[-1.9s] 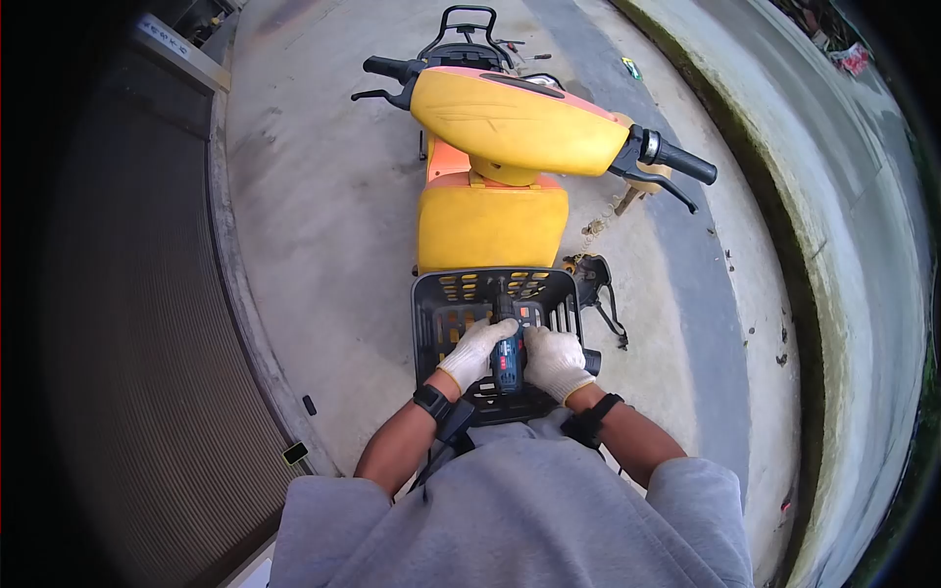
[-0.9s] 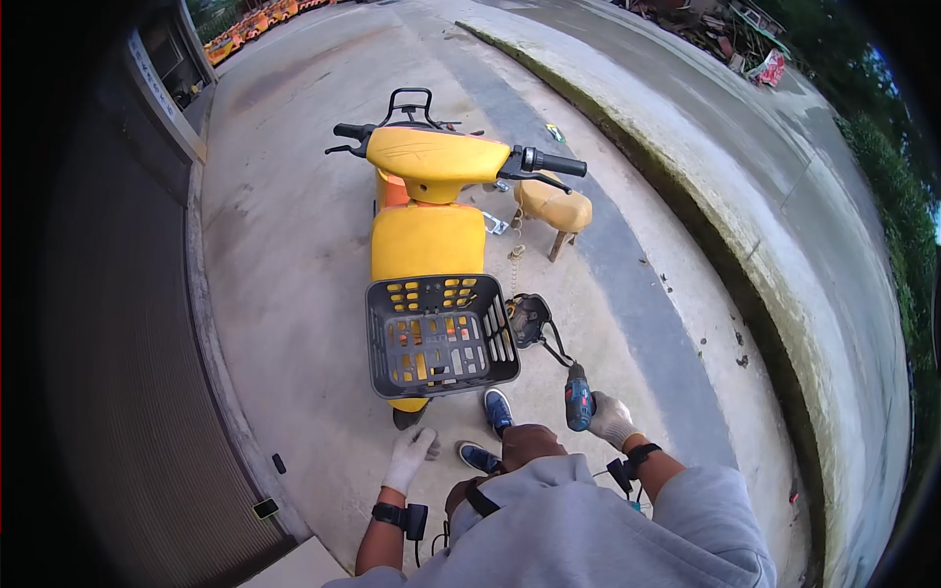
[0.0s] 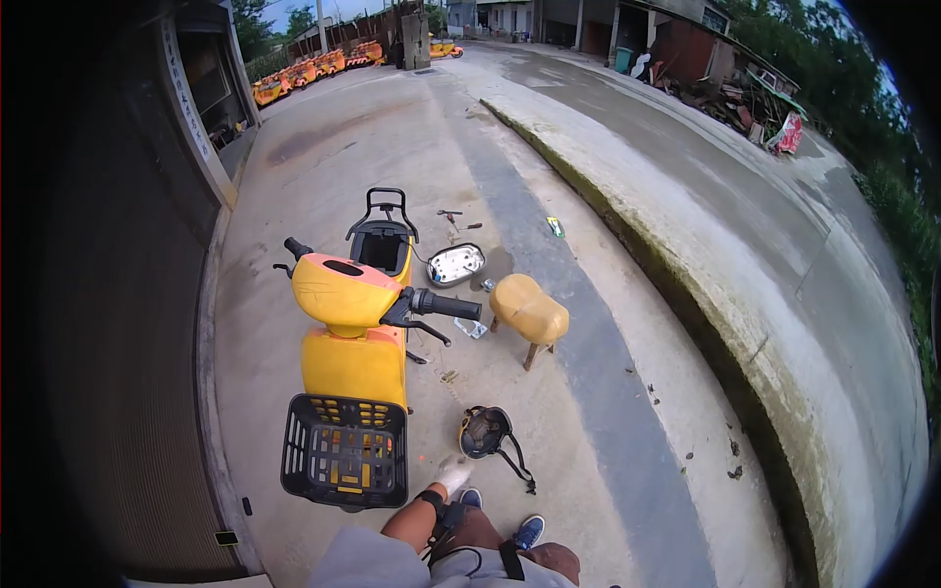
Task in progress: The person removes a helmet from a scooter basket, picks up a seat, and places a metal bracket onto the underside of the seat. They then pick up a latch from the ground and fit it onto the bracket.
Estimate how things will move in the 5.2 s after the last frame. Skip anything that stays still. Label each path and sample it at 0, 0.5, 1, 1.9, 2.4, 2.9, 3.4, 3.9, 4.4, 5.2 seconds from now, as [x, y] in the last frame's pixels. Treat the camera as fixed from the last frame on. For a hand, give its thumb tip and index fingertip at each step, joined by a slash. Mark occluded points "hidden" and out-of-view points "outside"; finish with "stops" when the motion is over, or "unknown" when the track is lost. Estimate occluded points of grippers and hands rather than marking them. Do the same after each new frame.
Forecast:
blue cordless drill: hidden hidden outside outside outside [559, 578] [543, 539] [540, 508] [391, 500] [358, 476]
yellow helmet with coiled cord: [482, 431] [482, 431] [498, 428] [476, 438] [325, 459] [362, 446] stops
left hand: [469, 462]/[466, 465] [471, 389]/[468, 388] [521, 418]/[517, 427] [238, 95]/[275, 96] [186, 319]/[195, 305] [346, 519]/[346, 501] [363, 575]/[366, 572] [378, 580]/[378, 577] outside outside
right hand: [601, 566]/[606, 569] outside outside outside outside outside [541, 559]/[556, 555] [547, 522]/[553, 504] [409, 499]/[385, 472] [387, 484]/[369, 466]

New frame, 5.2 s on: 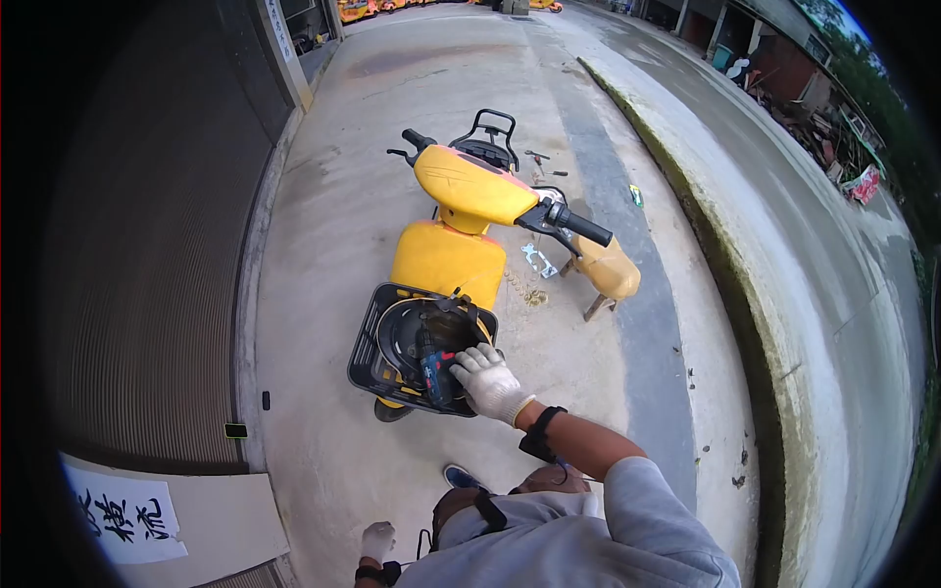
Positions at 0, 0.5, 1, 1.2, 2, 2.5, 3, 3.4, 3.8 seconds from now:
blue cordless drill: [440, 376] [457, 367] [457, 367] [457, 367] hidden hidden hidden hidden hidden
left hand: [389, 527]/[393, 529] [499, 469]/[493, 473] [553, 379]/[546, 384] [560, 352]/[556, 358] [627, 330]/[626, 338] [657, 285]/[653, 292] [630, 249]/[631, 257] [612, 215]/[612, 221] [629, 223]/[631, 229]
right hand: [472, 388]/[458, 366] [655, 392]/[652, 390] [694, 381]/[696, 389] [707, 355]/[709, 364] [745, 167]/[744, 161] [771, 156]/[766, 151] [666, 135]/[669, 140] [662, 151]/[666, 149] [627, 141]/[631, 142]

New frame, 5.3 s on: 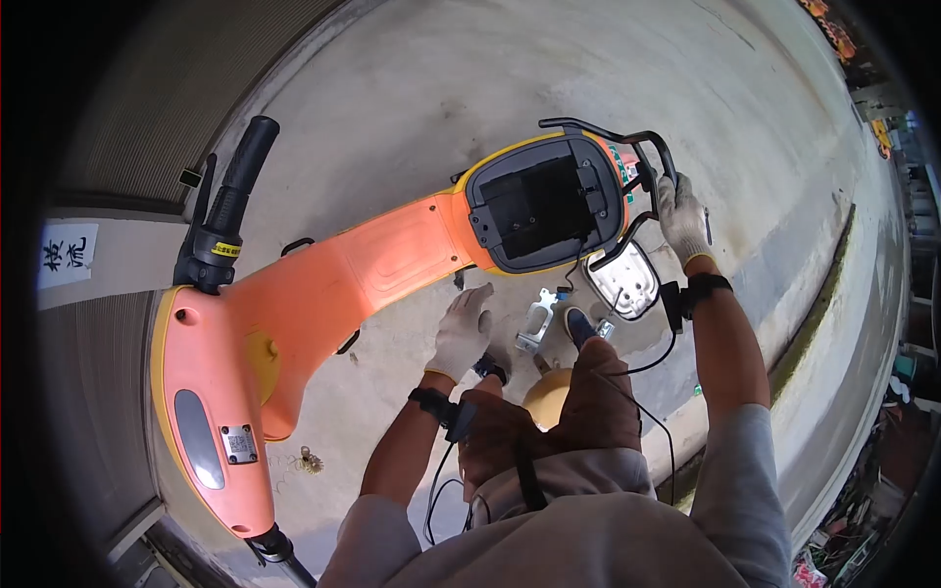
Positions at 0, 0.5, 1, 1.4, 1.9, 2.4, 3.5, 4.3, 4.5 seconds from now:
small dark wrench: [618, 300] [618, 300] [618, 300] [618, 300] [618, 300] [618, 300] [621, 296] [622, 365] [625, 363]
left hand: [488, 316]/[489, 288] [530, 276]/[524, 248] [541, 272]/[522, 253] [533, 278]/[524, 253] [527, 274]/[524, 250] [528, 275]/[535, 260] [528, 270]/[534, 257] stops
right hand: [664, 180]/[669, 180] [678, 193]/[668, 194] [680, 186]/[671, 181] [673, 189]/[670, 172] [649, 297]/[649, 275] [632, 394]/[635, 395] [613, 314]/[616, 310] [626, 367]/[622, 368] [621, 360]/[621, 361]

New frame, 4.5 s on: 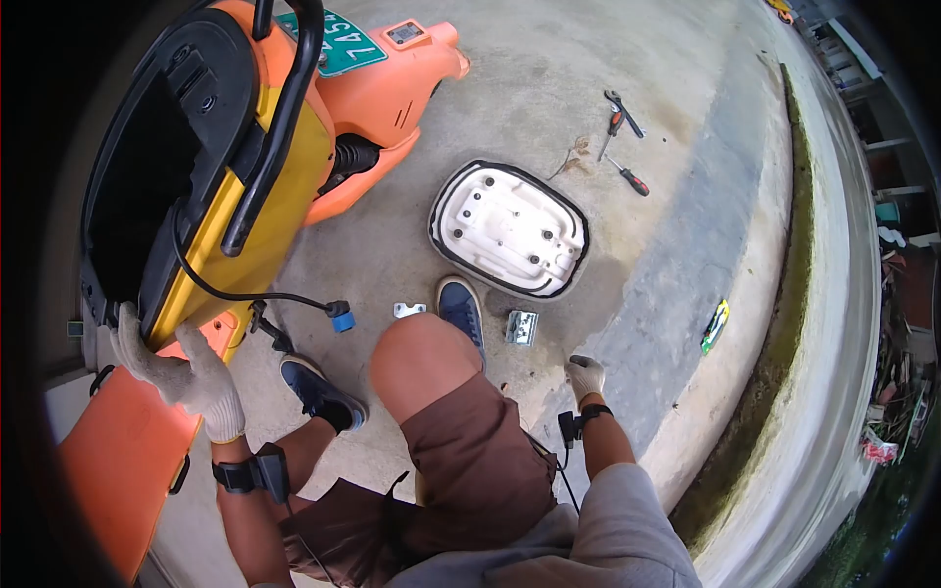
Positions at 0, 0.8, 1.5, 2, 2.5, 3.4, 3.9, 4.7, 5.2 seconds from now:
scooter seat with white underside: [509, 231] [509, 231] [508, 229] [505, 233] [423, 256] [146, 311] [151, 322] [155, 314] [155, 314]
flat metal bracket: [409, 312] [409, 312] [402, 340] [273, 422] [227, 457] [213, 564] [232, 543] [232, 515] [248, 494]
small dark wrench: [576, 362] [586, 308] [579, 325] [574, 338] [552, 424] [259, 361] [258, 379] [280, 387] hidden
left hand: [177, 319]/[128, 307] [361, 373]/[358, 367] [404, 399]/[399, 398] [316, 406]/[316, 399] [254, 431]/[258, 416] [245, 521]/[245, 512] [262, 503]/[266, 492] [261, 493]/[266, 482] [269, 472]/[273, 461]
right hand: [569, 361]/[570, 360] [572, 305]/[579, 311] [552, 287]/[550, 295] [576, 285]/[572, 290] [600, 397]/[572, 386] [167, 322]/[185, 325] [162, 342]/[190, 347] [174, 348]/[203, 336] [283, 499]/[273, 468]

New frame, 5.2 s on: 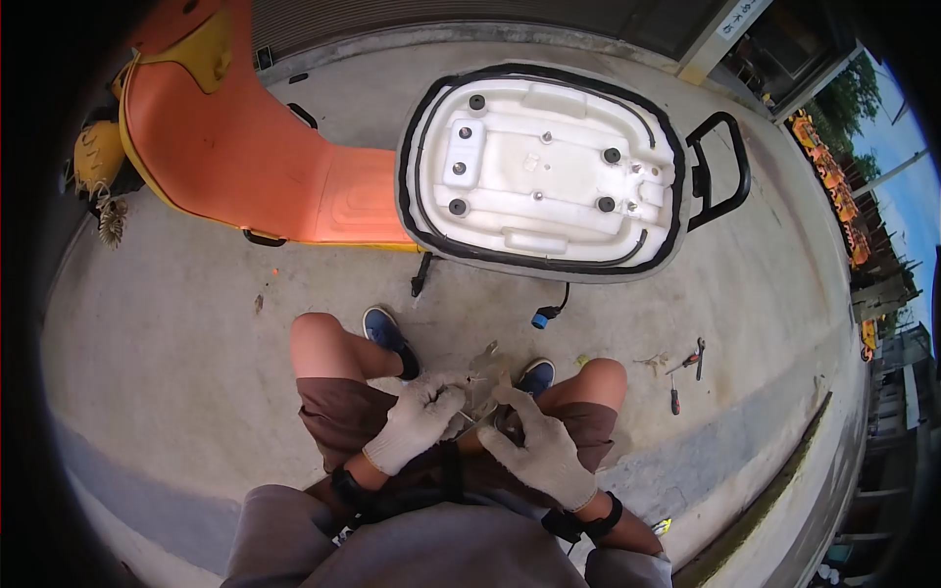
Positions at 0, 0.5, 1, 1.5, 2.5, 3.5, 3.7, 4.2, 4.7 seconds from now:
flat metal bracket: [479, 394] [494, 404] [504, 409] [493, 388] [593, 198] [733, 221] [600, 192] [564, 149] [549, 159]
left hand: [460, 395]/[469, 390] [412, 351]/[394, 332] [431, 362]/[459, 363] [419, 362]/[444, 347] [400, 165]/[421, 159] [412, 177]/[430, 154] [413, 177]/[428, 154] [400, 172]/[429, 162] [409, 176]/[430, 162]
right hand: [487, 435]/[499, 399] [568, 425]/[559, 400] [594, 412]/[585, 399] [588, 414]/[587, 400] [703, 263]/[688, 270] [835, 200]/[806, 191] [599, 120]/[625, 132] [475, 172]/[480, 163] [458, 140]/[469, 132]

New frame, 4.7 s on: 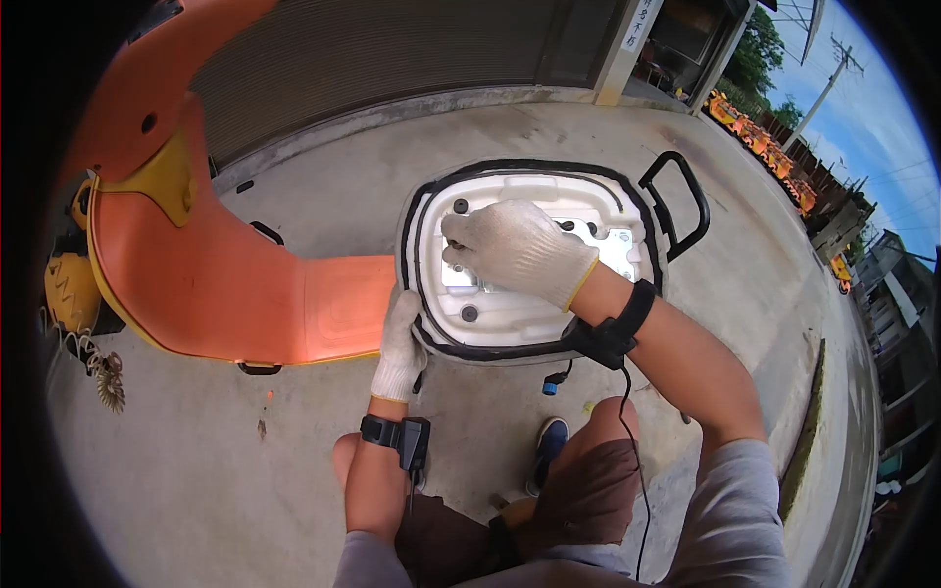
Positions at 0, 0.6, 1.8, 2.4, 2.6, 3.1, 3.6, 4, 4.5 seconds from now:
flat metal bracket: [547, 256] [542, 256] [536, 251] [533, 257] [531, 258] [526, 257] [520, 255] [506, 253] [513, 251]
left hand: [412, 293]/[421, 271] [409, 293]/[423, 273] [407, 293]/[418, 267] [397, 293]/[416, 270] [393, 292]/[414, 269] [395, 288]/[412, 266] [401, 290]/[414, 268] [404, 294]/[417, 273] [413, 296]/[410, 271]
right hand: [461, 255]/[467, 244] [477, 270]/[475, 261] [451, 292]/[470, 212] [613, 276]/[628, 234] [609, 272]/[622, 232] [612, 280]/[624, 252] [543, 288]/[549, 226] [465, 295]/[468, 221] [468, 295]/[469, 218]

